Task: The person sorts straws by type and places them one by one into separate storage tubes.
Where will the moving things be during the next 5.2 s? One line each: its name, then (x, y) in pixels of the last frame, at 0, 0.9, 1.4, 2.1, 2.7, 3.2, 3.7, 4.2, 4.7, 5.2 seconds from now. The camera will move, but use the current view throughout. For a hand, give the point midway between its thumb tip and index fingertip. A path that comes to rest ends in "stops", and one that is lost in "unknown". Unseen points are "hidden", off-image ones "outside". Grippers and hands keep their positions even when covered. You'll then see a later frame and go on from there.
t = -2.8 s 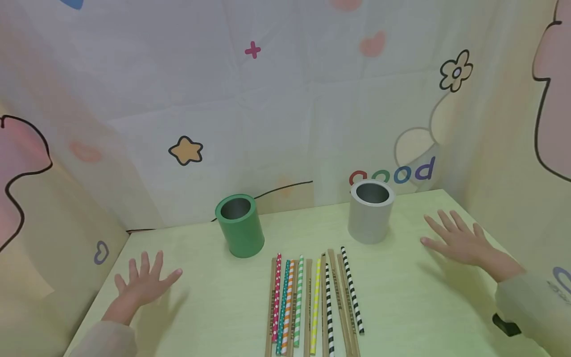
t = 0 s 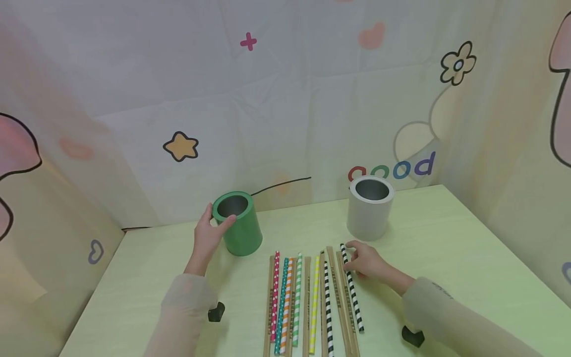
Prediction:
black and white striped straw: (352, 287) (365, 290) (343, 263) (305, 199) (277, 174) (259, 180) (251, 191) (245, 205) stops
right hand: (343, 250) (347, 256) (331, 229) (308, 170) (291, 156) (273, 164) (261, 179) (261, 191) (268, 200) (286, 219)

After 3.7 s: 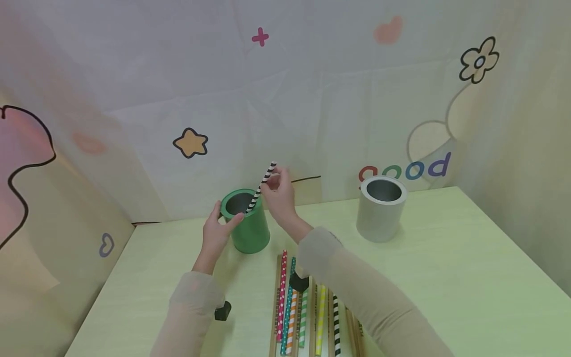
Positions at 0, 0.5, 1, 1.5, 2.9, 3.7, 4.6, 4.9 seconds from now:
black and white striped straw: (260, 189) (254, 203) stops
right hand: (270, 177) (270, 190) (277, 199) (295, 218) (331, 261) (332, 265) stops

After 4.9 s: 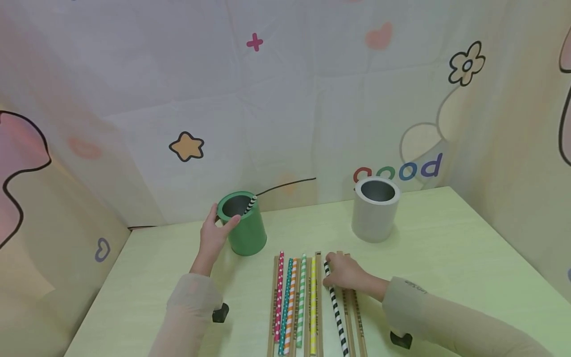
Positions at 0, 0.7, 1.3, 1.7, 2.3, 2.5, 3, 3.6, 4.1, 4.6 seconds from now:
black and white striped straw: (336, 309) (341, 307) (339, 295) (325, 260) (297, 196) (289, 183) (274, 177) (267, 183) (260, 191) (254, 198)
right hand: (325, 266) (327, 261) (322, 249) (315, 219) (304, 168) (300, 159) (291, 157) (282, 165) (273, 181) (263, 192)

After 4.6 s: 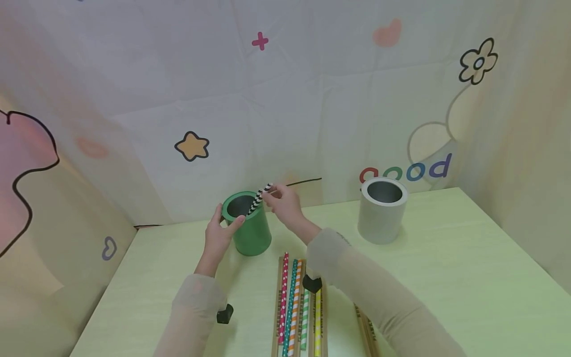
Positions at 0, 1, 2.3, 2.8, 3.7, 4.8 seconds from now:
brown paper-wrapped straw: (325, 312) (325, 312) (325, 312) (325, 312) (333, 312) (337, 313)
right hand: (268, 193) (275, 203) (304, 243) (309, 261) (318, 272) (326, 280)

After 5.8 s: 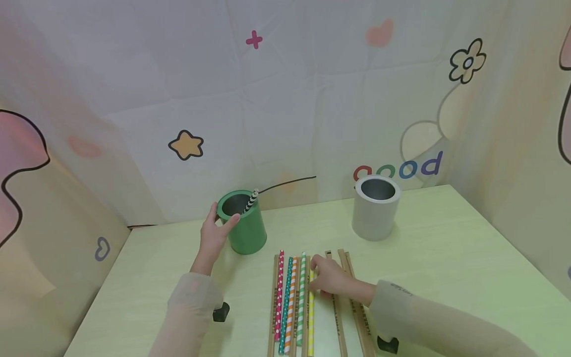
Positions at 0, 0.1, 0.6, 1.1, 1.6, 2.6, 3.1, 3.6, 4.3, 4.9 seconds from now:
yellow straw: (310, 309) (310, 309) (323, 310) (323, 304) (327, 295) (302, 197) (286, 168) (269, 181) (259, 192) (254, 197)
right hand: (310, 272) (310, 272) (314, 273) (315, 266) (317, 256) (302, 182) (292, 161) (277, 173) (264, 188) (258, 197)

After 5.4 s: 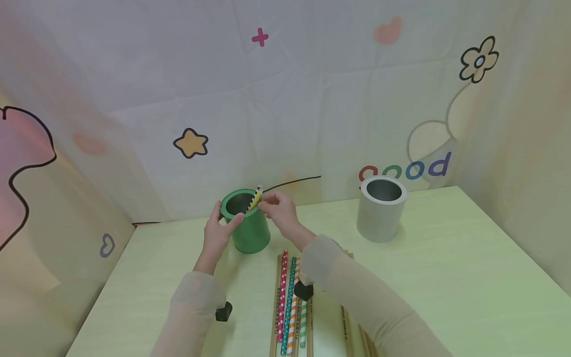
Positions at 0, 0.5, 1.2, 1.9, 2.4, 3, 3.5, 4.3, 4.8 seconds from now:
green and white striped straw: (303, 313) (303, 313) (303, 313) (303, 313) (304, 304) (311, 305) (328, 304) (327, 300) (322, 269)
brown paper-wrapped straw: (310, 315) (310, 315) (310, 315) (310, 315) (310, 315) (319, 311) (335, 312) (344, 311) (344, 311)
right hand: (265, 200) (272, 199) (292, 226) (303, 252) (303, 261) (303, 264) (311, 264) (309, 261) (306, 236)

